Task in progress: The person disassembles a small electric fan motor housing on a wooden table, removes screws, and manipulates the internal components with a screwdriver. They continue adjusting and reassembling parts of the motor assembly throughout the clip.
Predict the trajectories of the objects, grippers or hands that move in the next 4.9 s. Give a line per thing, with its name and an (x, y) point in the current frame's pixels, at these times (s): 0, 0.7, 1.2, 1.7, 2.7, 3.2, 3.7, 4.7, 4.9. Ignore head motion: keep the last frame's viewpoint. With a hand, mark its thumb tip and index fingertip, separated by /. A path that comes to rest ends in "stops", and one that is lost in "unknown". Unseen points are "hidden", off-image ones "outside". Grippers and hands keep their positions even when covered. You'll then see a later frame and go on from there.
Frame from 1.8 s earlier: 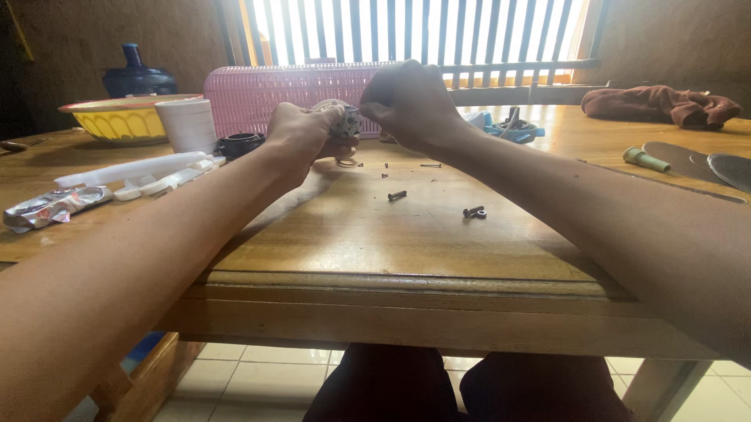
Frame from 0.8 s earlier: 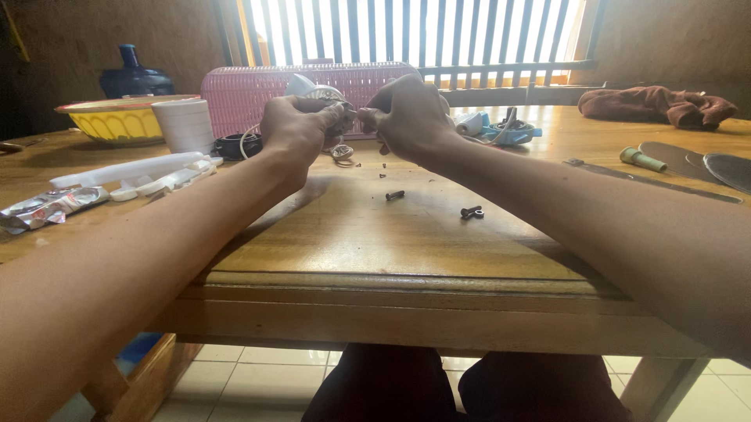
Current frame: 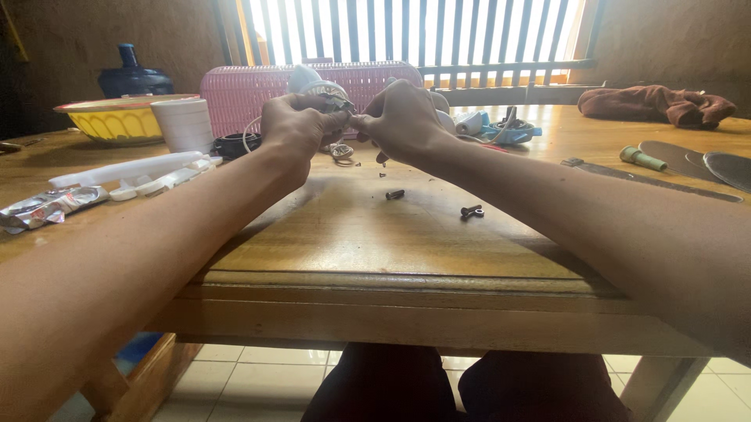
small electric motor assembly with white wires: (330, 107) (328, 110) (330, 110) (331, 111) (338, 112) stops
left hand: (341, 116)/(331, 109) (335, 109)/(330, 106) (328, 117)/(321, 108) (329, 124)/(320, 114) (334, 122)/(332, 110) (333, 123)/(339, 107) (358, 130)/(346, 112) (350, 124)/(339, 118) (349, 119)/(336, 115)
right hand: (353, 121)/(364, 130) (354, 117)/(364, 129) (357, 114)/(363, 117) (353, 112)/(360, 117) (368, 105)/(369, 120) (371, 102)/(371, 116) (366, 101)/(374, 120) (354, 144)/(368, 98) (349, 129)/(366, 113)

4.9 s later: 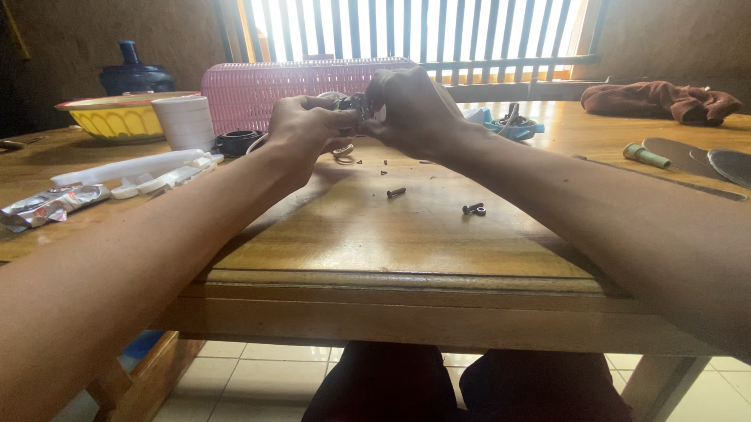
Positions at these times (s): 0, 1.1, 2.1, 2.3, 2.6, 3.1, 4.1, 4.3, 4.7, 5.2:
small electric motor assembly with white wires: (344, 110) (343, 113) (322, 130) (318, 131) (317, 132) (312, 135) (308, 138) stops
red-handled screwdriver: hidden hidden (449, 150) (430, 124) (390, 134) (386, 139) (377, 132) stops
left hand: (350, 117)/(338, 113) (342, 112)/(340, 108) (319, 126)/(318, 121) (317, 125)/(317, 121) (314, 127)/(315, 127) (311, 127)/(311, 129) (309, 133)/(310, 133) (310, 132)/(312, 130) (304, 134)/(305, 130) (304, 133)/(302, 119)
right hand: (350, 127)/(367, 111) (363, 102)/(367, 107) (446, 161)/(476, 155) (434, 132)/(455, 142) (386, 133)/(410, 150) (378, 138)/(406, 149) (380, 134)/(387, 128) (375, 139)/(390, 151) (379, 139)/(402, 155) (373, 156)/(391, 139)

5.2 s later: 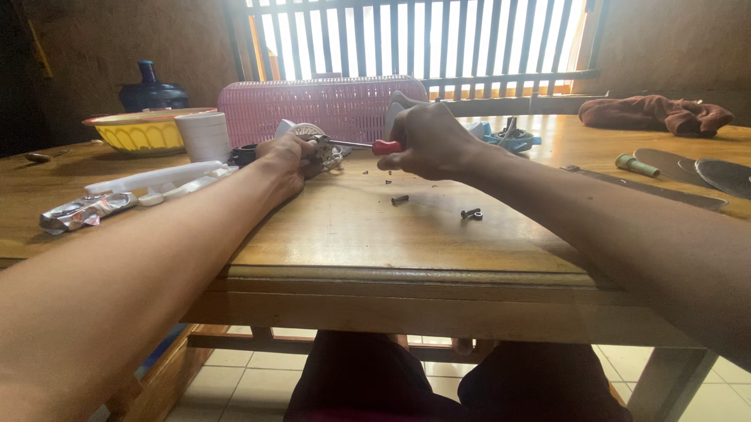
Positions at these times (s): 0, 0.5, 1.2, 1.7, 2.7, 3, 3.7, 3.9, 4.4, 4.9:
left hand: (313, 144)/(311, 131) (313, 143)/(312, 137) (315, 145)/(315, 144) (315, 145)/(315, 145) (315, 145)/(315, 143) (313, 144)/(316, 144) (316, 142)/(320, 140) (318, 143)/(319, 142) (316, 139)/(320, 140) (319, 138)/(327, 140)
right hand: (378, 164)/(395, 149) (382, 150)/(406, 161) (386, 162)/(399, 154) (385, 159)/(402, 159) (376, 160)/(394, 164) (381, 155)/(394, 151) (387, 158)/(403, 160) (383, 150)/(397, 157) (374, 152)/(382, 150) (384, 152)/(398, 164)

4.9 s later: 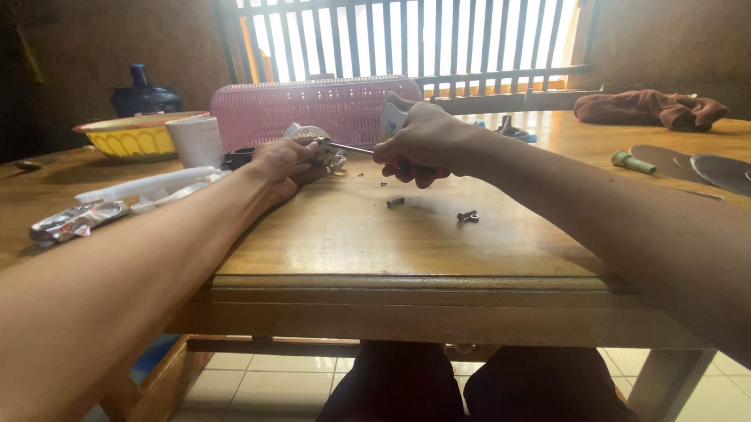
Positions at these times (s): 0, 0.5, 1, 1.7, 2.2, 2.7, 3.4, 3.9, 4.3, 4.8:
small electric motor assembly with white wires: (319, 150) (320, 149) (317, 144) (322, 144) (338, 141) (334, 135) (350, 130) (353, 131) (351, 136) (350, 140)
red-handled screwdriver: (388, 156) (385, 161) (391, 155) (426, 156) (483, 151) stops
long thin screw: hidden hidden hidden (428, 175) (428, 175) (404, 158) (366, 132) (369, 134) (366, 134) hidden
left hand: (315, 142)/(323, 143) (316, 144)/(321, 141) (318, 142)/(325, 135) (317, 142)/(323, 137) (329, 142)/(335, 136) (330, 144)/(336, 130) (343, 137)/(355, 127) (352, 140)/(361, 133) (349, 145)/(359, 143) (356, 146)/(360, 145)
right hand: (381, 156)/(395, 167) (377, 162)/(379, 158) (380, 139)/(386, 153) (420, 154)/(422, 155) (435, 158)/(431, 159) (422, 155)/(430, 155) (372, 128)/(373, 126) (374, 131)/(376, 129) (366, 133)/(365, 131) (367, 138)/(367, 136)

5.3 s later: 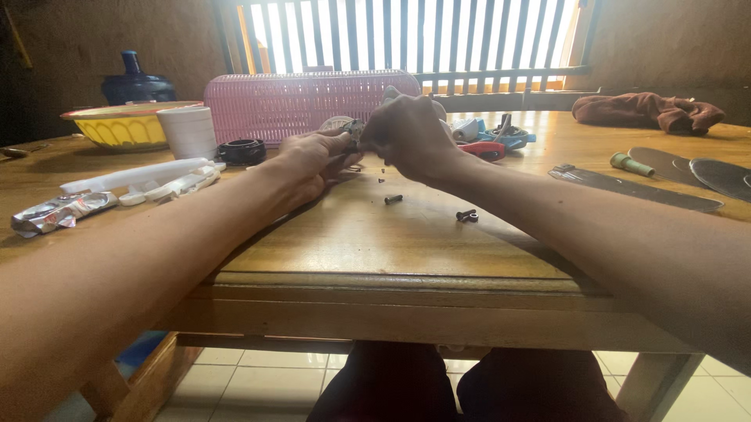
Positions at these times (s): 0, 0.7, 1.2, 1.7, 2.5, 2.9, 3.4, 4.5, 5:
small electric motor assembly with white wires: (346, 135) (352, 122) (351, 118) (355, 125) (354, 126) (358, 131) (363, 138) (352, 134) (347, 135)
red-handled screwdriver: (472, 149) (472, 149) (472, 149) (472, 149) (472, 149) (472, 149) (472, 149) hidden (446, 151)
left hand: (347, 138)/(353, 134) (364, 135)/(358, 112) (355, 126)/(354, 112) (360, 140)/(358, 124) (357, 141)/(353, 124) (361, 140)/(357, 126) (358, 136)/(361, 130) (349, 146)/(348, 137) (348, 148)/(339, 136)
right hand: (364, 143)/(367, 141) (374, 101)/(363, 104) (376, 104)/(371, 109) (372, 109)/(372, 112) (372, 126)/(387, 141) (376, 123)/(379, 129) (381, 124)/(385, 128) (408, 144)/(406, 145) (457, 164)/(465, 154)

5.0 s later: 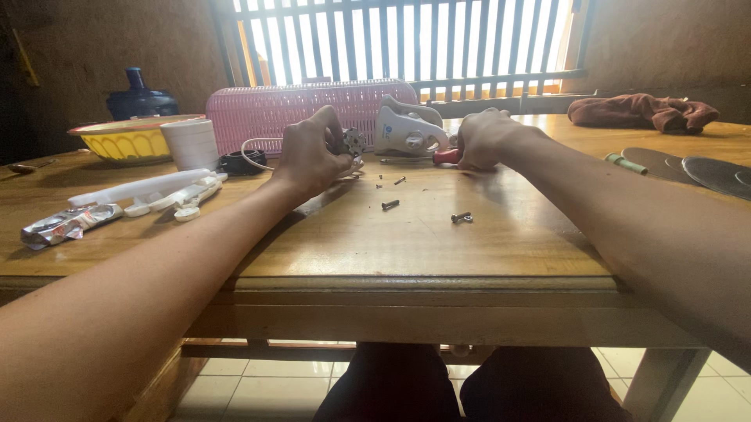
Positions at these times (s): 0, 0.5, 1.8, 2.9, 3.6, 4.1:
small electric motor assembly with white wires: (349, 142) (337, 149) (321, 149) stops
red-handled screwdriver: (446, 156) (443, 164) (392, 143) (396, 146) (393, 140) (391, 140)
left hand: (350, 155)/(340, 143) (331, 161)/(330, 148) (311, 161)/(314, 150) (318, 165)/(318, 151) (318, 161)/(317, 147) (316, 159)/(315, 143)
right hand: (458, 168)/(465, 158) (433, 165)/(459, 170) (389, 139)/(397, 156) (394, 154)/(390, 141) (391, 141)/(403, 138) (389, 144)/(391, 135)

